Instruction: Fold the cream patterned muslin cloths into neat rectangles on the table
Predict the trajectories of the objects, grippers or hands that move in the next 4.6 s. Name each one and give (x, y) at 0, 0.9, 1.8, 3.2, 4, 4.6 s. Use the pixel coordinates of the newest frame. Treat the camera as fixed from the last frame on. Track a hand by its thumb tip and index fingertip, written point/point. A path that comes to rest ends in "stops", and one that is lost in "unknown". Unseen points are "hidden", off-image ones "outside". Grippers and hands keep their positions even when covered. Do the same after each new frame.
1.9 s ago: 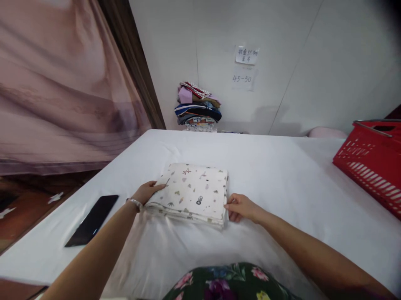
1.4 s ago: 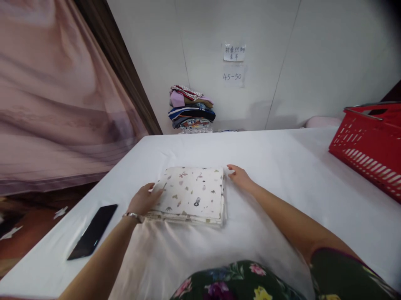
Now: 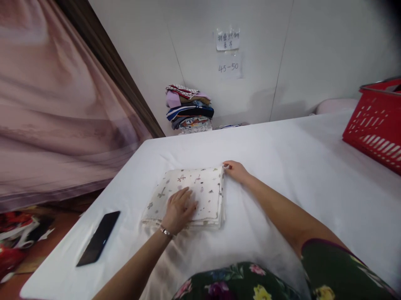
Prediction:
left hand: (195, 202)/(193, 192) (213, 197)/(214, 201) (212, 200)/(214, 200) (212, 203)/(214, 202) (222, 206)/(215, 201) (208, 195)/(207, 198)
right hand: (227, 171)/(222, 165) (220, 191)/(223, 193) (220, 197)/(225, 198) (219, 196)/(223, 199) (217, 192)/(225, 197) (221, 192)/(226, 196)

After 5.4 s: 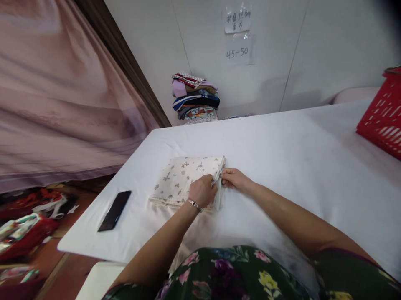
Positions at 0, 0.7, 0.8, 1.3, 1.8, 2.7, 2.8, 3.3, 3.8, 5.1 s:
right hand: (220, 176)/(222, 178) (223, 176)/(225, 177) (223, 178)/(226, 181) (220, 178)/(223, 180) (218, 179)/(219, 180) (223, 161)/(221, 159) (223, 161)/(222, 158) (222, 158)/(223, 156) (223, 178)/(226, 178) (214, 199)/(221, 209)

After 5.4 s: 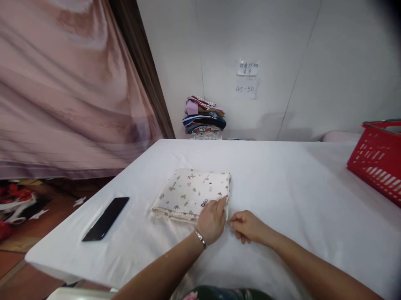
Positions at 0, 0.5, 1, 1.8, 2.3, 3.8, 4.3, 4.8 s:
cream patterned muslin cloth: (194, 194) (193, 200) (193, 200) (193, 200) (193, 200) (216, 201) (229, 200) (232, 200)
left hand: (223, 212)/(227, 198) (211, 222)/(213, 213) (180, 192)/(175, 182) (178, 196)/(175, 187) (179, 196)/(175, 187) (181, 203)/(181, 205) (188, 203)/(190, 205) (200, 194)/(203, 189)
right hand: (230, 223)/(232, 229) (212, 198)/(215, 186) (201, 206)/(206, 189) (203, 214)/(207, 198) (215, 184)/(221, 175) (242, 191)/(254, 177) (227, 190)/(229, 188) (202, 202)/(206, 194)

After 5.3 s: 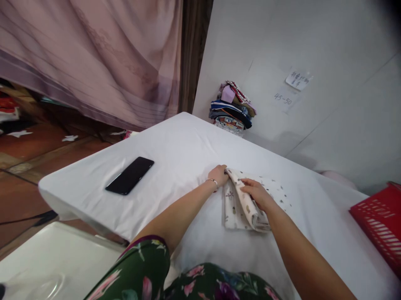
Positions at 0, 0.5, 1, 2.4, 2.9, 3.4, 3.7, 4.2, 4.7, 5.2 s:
cream patterned muslin cloth: (259, 202) (258, 200) (257, 200) (248, 199) (255, 200) (258, 200) (257, 201) (250, 199) stops
left hand: (228, 175)/(227, 168) (225, 170)/(226, 171) (224, 169)/(224, 170) (244, 190)/(240, 178) (238, 187)/(234, 177) (234, 198)/(223, 181) (237, 198)/(225, 180) (223, 191)/(215, 174) stops
right hand: (241, 189)/(236, 181) (228, 197)/(228, 188) (227, 206)/(226, 195) (261, 187)/(266, 180) (284, 198)/(286, 194) (284, 209)/(284, 212) (287, 211)/(286, 210) (288, 217)/(288, 208) (274, 219)/(272, 204) (261, 194)/(265, 187)

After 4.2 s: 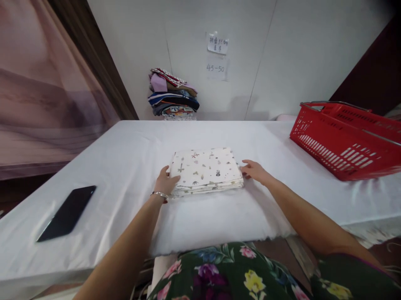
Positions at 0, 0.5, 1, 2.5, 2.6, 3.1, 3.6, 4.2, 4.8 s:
cream patterned muslin cloth: (204, 171) (203, 171) (203, 171) (203, 171) (203, 171) (203, 171) (204, 170) (209, 184) (200, 181)
left hand: (178, 177)/(168, 166) (178, 176)/(169, 168) (177, 178)/(170, 169) (178, 178)/(166, 173) (178, 180)/(165, 175) (168, 199)/(173, 176) (172, 192)/(179, 180) (171, 147)/(172, 149) (178, 159)/(177, 162)
right hand: (239, 167)/(240, 161) (225, 175)/(224, 165) (217, 161)/(220, 154) (233, 175)/(239, 164) (233, 174)/(239, 164) (244, 189)/(233, 179) (240, 183)/(231, 177) (235, 146)/(230, 145) (219, 188)/(212, 174)

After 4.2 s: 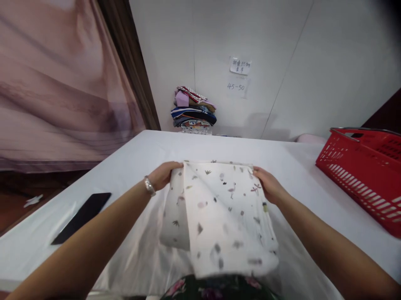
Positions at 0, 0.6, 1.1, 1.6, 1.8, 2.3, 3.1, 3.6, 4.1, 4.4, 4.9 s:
cream patterned muslin cloth: (219, 212) (210, 205) (212, 206) stops
left hand: (185, 166)/(186, 168) (190, 176)/(189, 178) (189, 176)/(189, 178) unknown
right hand: (252, 172)/(246, 169) (230, 219)/(224, 201) (247, 186)/(245, 182) (240, 180)/(240, 173) (241, 176)/(241, 173) (239, 174)/(240, 174) (212, 195)/(212, 178) (224, 188)/(225, 175) (235, 205)/(235, 189) (246, 197)/(250, 188) (240, 191)/(237, 186)

